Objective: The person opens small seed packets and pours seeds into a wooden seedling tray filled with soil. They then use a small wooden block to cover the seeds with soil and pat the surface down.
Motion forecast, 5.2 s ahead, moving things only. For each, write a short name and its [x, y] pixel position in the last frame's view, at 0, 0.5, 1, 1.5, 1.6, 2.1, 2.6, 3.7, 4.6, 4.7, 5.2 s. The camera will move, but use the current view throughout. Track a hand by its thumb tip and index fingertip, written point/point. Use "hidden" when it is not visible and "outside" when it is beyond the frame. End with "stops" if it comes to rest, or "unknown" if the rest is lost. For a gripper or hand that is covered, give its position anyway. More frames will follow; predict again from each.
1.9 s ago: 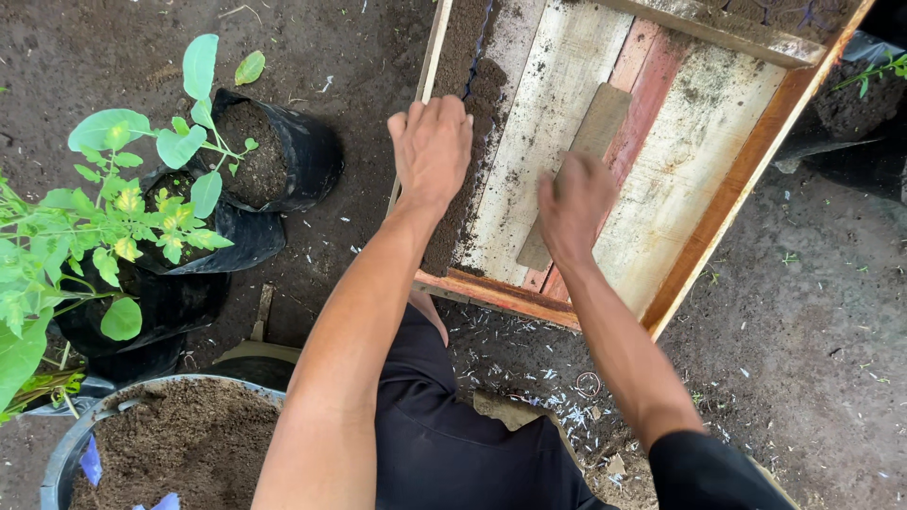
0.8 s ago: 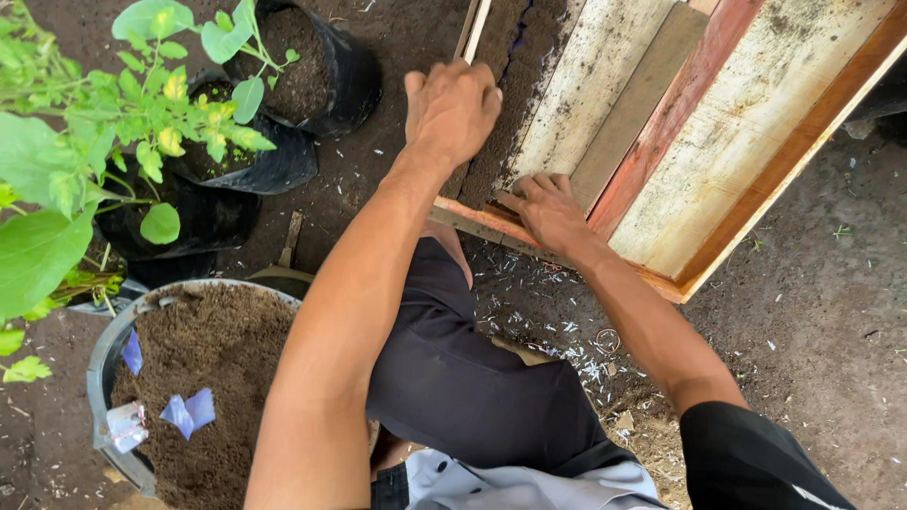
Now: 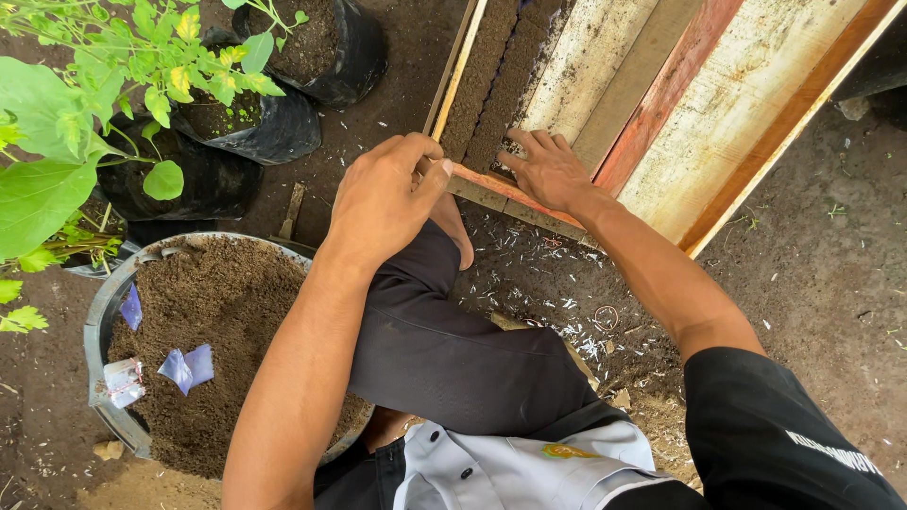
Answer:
left hand: [444, 166]/[441, 154] [440, 160]/[439, 153] [441, 162]/[438, 155] [438, 167]/[440, 166] [438, 167]/[440, 166] [438, 168]/[442, 166] [436, 168]/[442, 166] [436, 168]/[441, 166] [412, 149]/[396, 164] [342, 154]/[332, 169] [212, 376]/[179, 375]
right hand: [523, 174]/[498, 157] [520, 167]/[506, 145] [520, 153]/[513, 113] [523, 140]/[515, 116] [526, 136]/[520, 116] [528, 104]/[531, 62] [544, 86]/[535, 68] [566, 33]/[558, 8] [582, 24]/[582, 8] [577, 16]/[579, 8] [469, 76]/[475, 72]

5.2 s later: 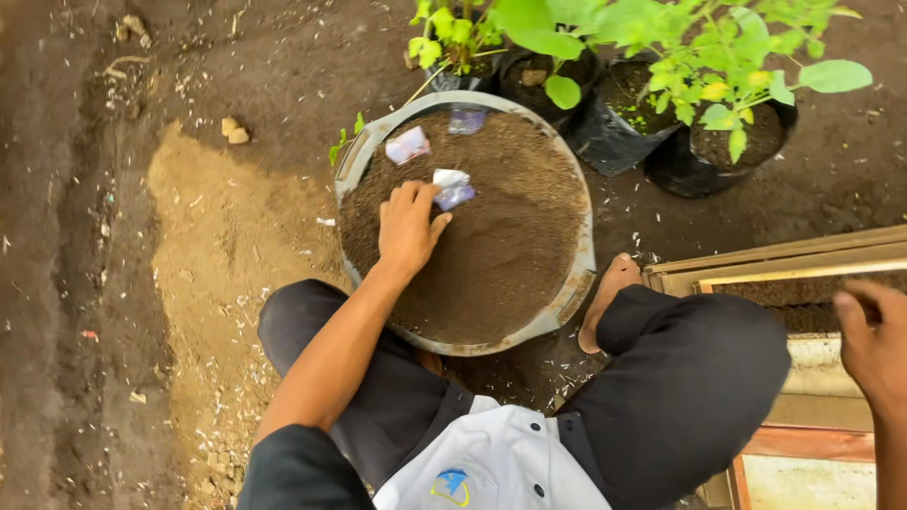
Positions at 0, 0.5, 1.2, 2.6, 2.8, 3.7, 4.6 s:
small purple plastic bag: [453, 190] [459, 176] [438, 179] [448, 187] [442, 192] [437, 217] [438, 226]
left hand: [449, 217]/[439, 192] [443, 180]/[445, 179] [440, 174]/[435, 190] [456, 204]/[439, 188] [440, 194]/[440, 192] [440, 208]/[440, 202] [440, 226]/[430, 222]
right hand: [838, 296]/[833, 296] [557, 195]/[546, 190] [446, 176]/[448, 173] [448, 190]/[453, 195] [453, 192]/[455, 191] [436, 223]/[420, 220] [469, 260]/[448, 243]

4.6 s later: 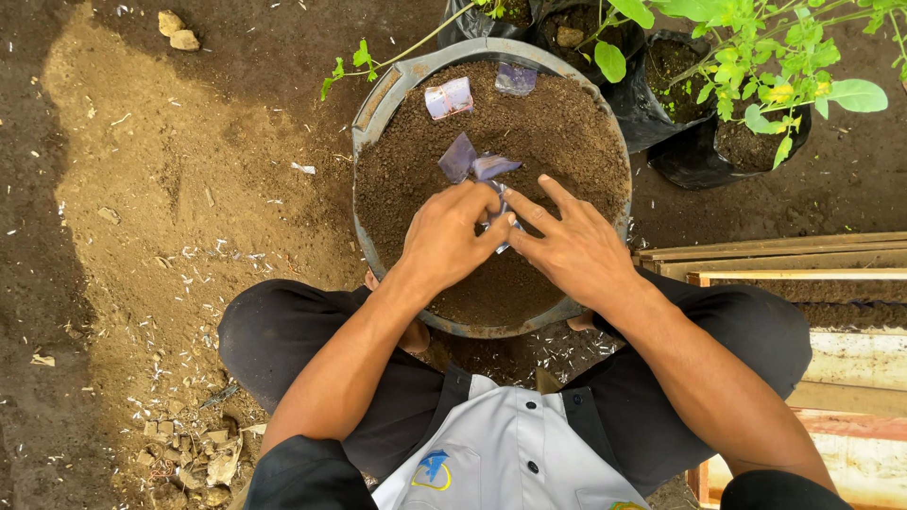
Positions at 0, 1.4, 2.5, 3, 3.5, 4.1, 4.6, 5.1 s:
small purple plastic bag: [499, 210] [472, 248] [500, 274] [501, 278] [503, 276] [489, 261] [485, 252] [485, 245]
left hand: [506, 211]/[492, 205] [495, 264]/[487, 234] [519, 290]/[520, 260] [515, 293]/[520, 256] [520, 295]/[522, 248] [498, 285]/[512, 223] [475, 216]/[498, 246] [479, 219]/[495, 230]
right hand: [526, 250]/[505, 230] [466, 291]/[504, 273] [541, 194]/[524, 221] [542, 199]/[529, 235] [532, 213]/[522, 249] [507, 280]/[496, 267] [492, 271]/[489, 269] [474, 291]/[495, 294]

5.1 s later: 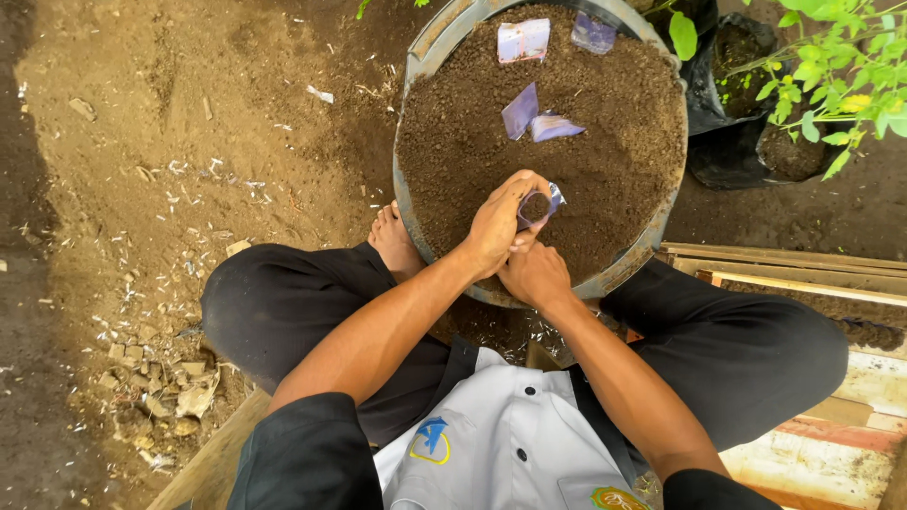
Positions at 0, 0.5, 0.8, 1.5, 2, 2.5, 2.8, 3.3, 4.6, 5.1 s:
small purple plastic bag: [533, 208] [525, 221] [531, 227] [533, 234] [529, 205] [536, 202] [539, 206] [708, 236] outside hidden
left hand: [532, 180]/[547, 194] [525, 183]/[539, 209] [530, 189]/[544, 220] [538, 193]/[549, 215] [502, 163]/[529, 188] [511, 162]/[551, 171] [503, 165]/[557, 176] [569, 201]/[572, 191] [553, 209]/[536, 197] [531, 213]/[533, 195]
right hand: [498, 255]/[516, 261] [592, 176]/[575, 204] [612, 165]/[584, 194] [600, 188]/[574, 219] [526, 232]/[547, 207] [525, 206]/[546, 185] [526, 216]/[550, 189] [697, 246]/[721, 221] [902, 343]/[903, 328] [900, 338]/[896, 326]

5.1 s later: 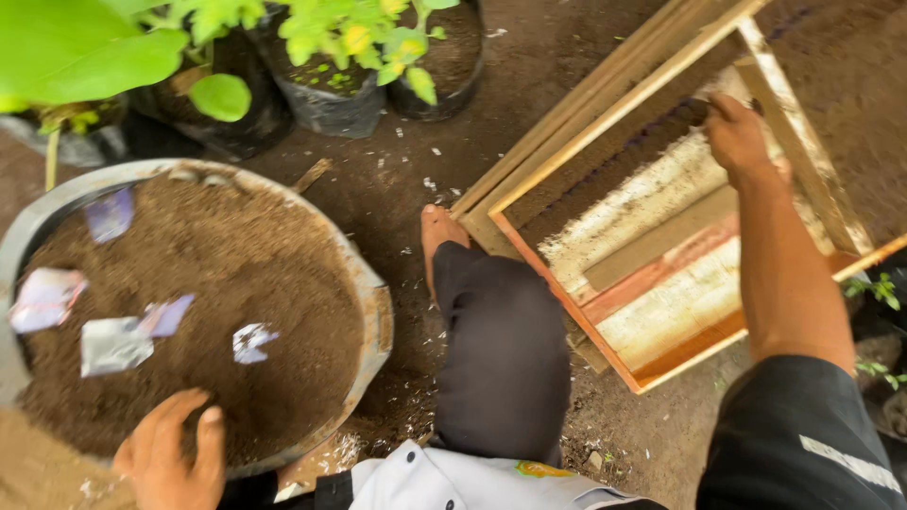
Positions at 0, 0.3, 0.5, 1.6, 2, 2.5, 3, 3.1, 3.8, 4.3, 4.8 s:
small purple plastic bag: [254, 341] [254, 341] [259, 332] [200, 355] [167, 346] [184, 365] [149, 370] [160, 367] [207, 370] [189, 382] [171, 431]
shiny silvery plastic bag: hidden hidden hidden [212, 356] [187, 340] [150, 297] stops
translucent purple plastic bag: hidden hidden hidden hidden hidden hidden [195, 336] [173, 324] [194, 313] stops
left hand: [210, 411]/[199, 394] [276, 379]/[263, 363] [270, 358]/[255, 343] [205, 360]/[182, 350] [147, 362]/[151, 358] [177, 366]/[188, 363] [137, 385]/[150, 375] [143, 382]/[156, 375] [194, 372]/[207, 366] [183, 400]/[179, 390] [173, 407]/[183, 407]

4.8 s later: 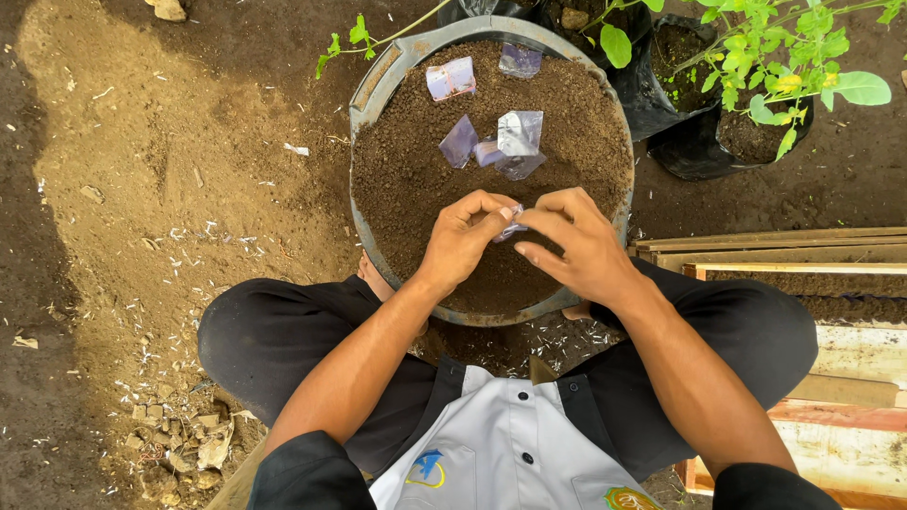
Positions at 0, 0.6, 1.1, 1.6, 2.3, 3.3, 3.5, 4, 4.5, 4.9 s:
small purple plastic bag: [510, 224] [509, 240] [501, 235] [502, 229] hidden [495, 247] [502, 253] [505, 257] stops
left hand: [509, 211]/[513, 216] [511, 221]/[518, 222] [495, 208]/[495, 196] [510, 248]/[499, 246] [499, 265]/[519, 235] [512, 266]/[509, 231] [517, 271]/[517, 235] [519, 277]/[518, 241] stops
right hand: [525, 237]/[514, 216] [525, 240]/[518, 238] [519, 264]/[496, 249] [521, 282]/[508, 262] [525, 288]/[493, 265] [522, 215]/[517, 232] [554, 198]/[548, 214] [558, 185]/[537, 212] [563, 186]/[542, 218] [560, 189]/[539, 221]

